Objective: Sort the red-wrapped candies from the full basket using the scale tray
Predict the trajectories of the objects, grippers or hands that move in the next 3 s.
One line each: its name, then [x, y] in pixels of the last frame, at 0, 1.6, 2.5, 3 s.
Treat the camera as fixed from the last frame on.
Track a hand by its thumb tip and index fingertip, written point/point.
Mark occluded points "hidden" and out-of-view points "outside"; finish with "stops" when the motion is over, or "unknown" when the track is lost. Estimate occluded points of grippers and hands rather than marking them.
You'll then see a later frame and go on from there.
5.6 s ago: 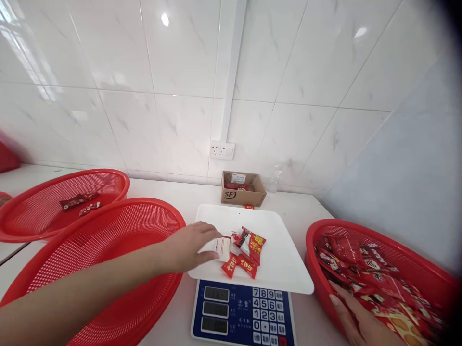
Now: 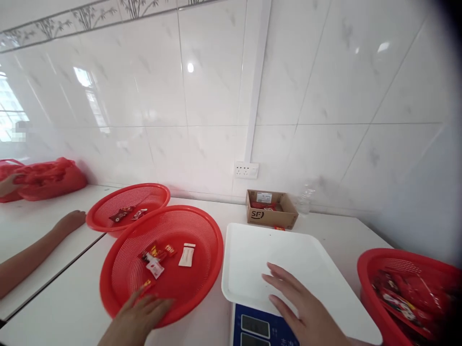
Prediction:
red plastic basket: [165, 261] [198, 210] stops
scale with white tray: [289, 279] [280, 271] [284, 285] [278, 285]
right hand: [271, 295]/[260, 278] [350, 313]/[362, 289] [358, 343]/[364, 311] outside/[364, 311]

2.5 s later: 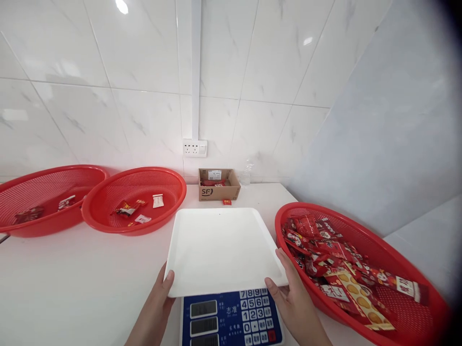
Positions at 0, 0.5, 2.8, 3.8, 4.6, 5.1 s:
small red candy with yellow lettering: [227, 202] [227, 202] [225, 197] [212, 237] stops
left hand: [170, 267]/[176, 252] [169, 268]/[175, 254] [155, 259]/[162, 268] [159, 261]/[162, 267] stops
right hand: [269, 276]/[275, 252] [269, 279]/[274, 253] [218, 199]/[219, 196] [315, 271]/[295, 242] [339, 247]/[331, 239] [323, 275]/[313, 269]

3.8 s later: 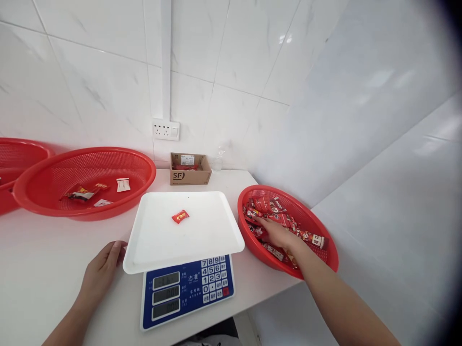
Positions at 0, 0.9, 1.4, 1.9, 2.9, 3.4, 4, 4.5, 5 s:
small red candy with yellow lettering: hidden hidden hidden hidden hidden hidden hidden [297, 224] [194, 227]
red and white snack packet: hidden hidden [262, 239] [191, 235] [189, 232] [183, 236] stops
red checkered COCO packet: hidden hidden hidden hidden hidden hidden hidden [304, 210] [215, 206]
dark red snack packet: hidden hidden hidden hidden hidden hidden hidden [313, 214] [221, 211]
red and yellow biscuit packet: [286, 249] [286, 249] [286, 249] [286, 249] [283, 248] [278, 207] [267, 211] stops
left hand: [123, 242]/[127, 248] [123, 242]/[127, 248] [122, 243]/[125, 248] [92, 251]/[103, 250] [184, 244]/[192, 231] [166, 263]/[172, 240] [148, 283]/[154, 262] [140, 284]/[146, 265] [131, 290]/[140, 273]
right hand: [264, 237]/[252, 217] [280, 216]/[276, 212] [268, 238]/[262, 235] [212, 231]/[206, 221] [286, 244]/[280, 236] [288, 224]/[287, 214] [279, 249]/[275, 238] [296, 208]/[299, 200] [216, 213]/[206, 198]

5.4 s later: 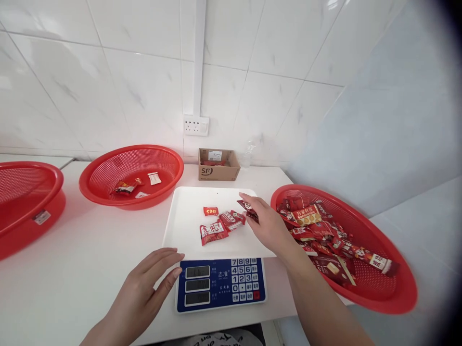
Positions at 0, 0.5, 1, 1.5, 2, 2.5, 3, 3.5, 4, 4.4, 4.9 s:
small red candy with yellow lettering: [211, 210] hidden hidden hidden hidden [218, 210] [189, 235] [165, 239] [160, 246] [161, 247] [159, 251]
small red candy with yellow lettering: hidden hidden hidden hidden hidden [210, 210] [176, 243] [157, 250] [152, 259] [152, 259] [148, 263]
dark red snack packet: [249, 210] [259, 227] [259, 233] [260, 233] [259, 232] [310, 235] hidden hidden hidden hidden hidden
red cartoon packet with yellow patch: hidden hidden hidden hidden hidden hidden hidden [292, 206] [217, 206] [209, 212] [209, 212]
left hand: [177, 272]/[184, 258] [210, 218]/[219, 215] [215, 212]/[220, 217] [230, 229]/[233, 230] [232, 230]/[232, 228] [213, 205]/[208, 213] [181, 230]/[179, 227] [166, 230]/[166, 226] [162, 233]/[166, 231] [163, 233]/[166, 233] [160, 236]/[163, 236]
right hand: [248, 214]/[237, 193] [255, 228]/[249, 220] [255, 235]/[247, 227] [258, 236]/[249, 227] [255, 234]/[247, 225] [307, 237]/[298, 224] [302, 226]/[295, 216] [301, 207]/[296, 201] [233, 212]/[220, 199] [230, 229]/[222, 226] [233, 235]/[223, 239]

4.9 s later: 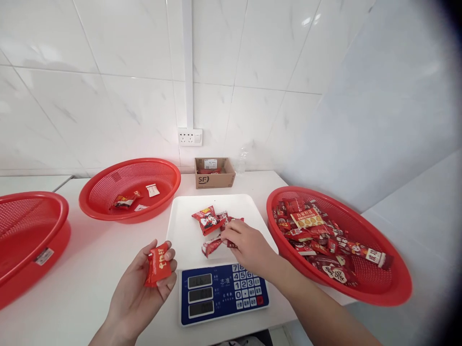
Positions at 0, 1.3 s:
small red candy with yellow lettering: [161, 261] [168, 274]
small red candy with yellow lettering: [151, 274] [156, 284]
left hand: [161, 247]/[164, 246] [168, 256]/[172, 251]
right hand: [232, 241]/[223, 246] [218, 261]/[213, 247]

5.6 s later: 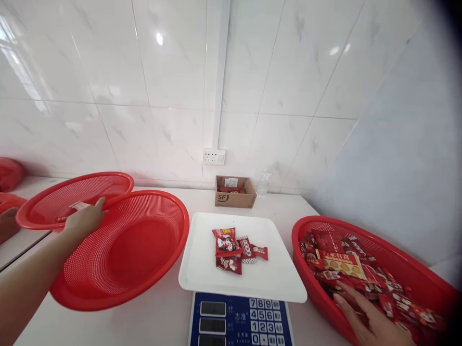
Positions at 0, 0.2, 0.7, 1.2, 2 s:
red plastic basket: [76, 199] [79, 199] [85, 201] stops
red cartoon packet with yellow patch: [224, 239] [224, 239] [224, 239] [218, 229] [158, 233]
left hand: [110, 205]/[104, 202] [110, 204]/[109, 203] [210, 248]/[216, 229] [201, 237]/[219, 230] [226, 257]/[236, 255]

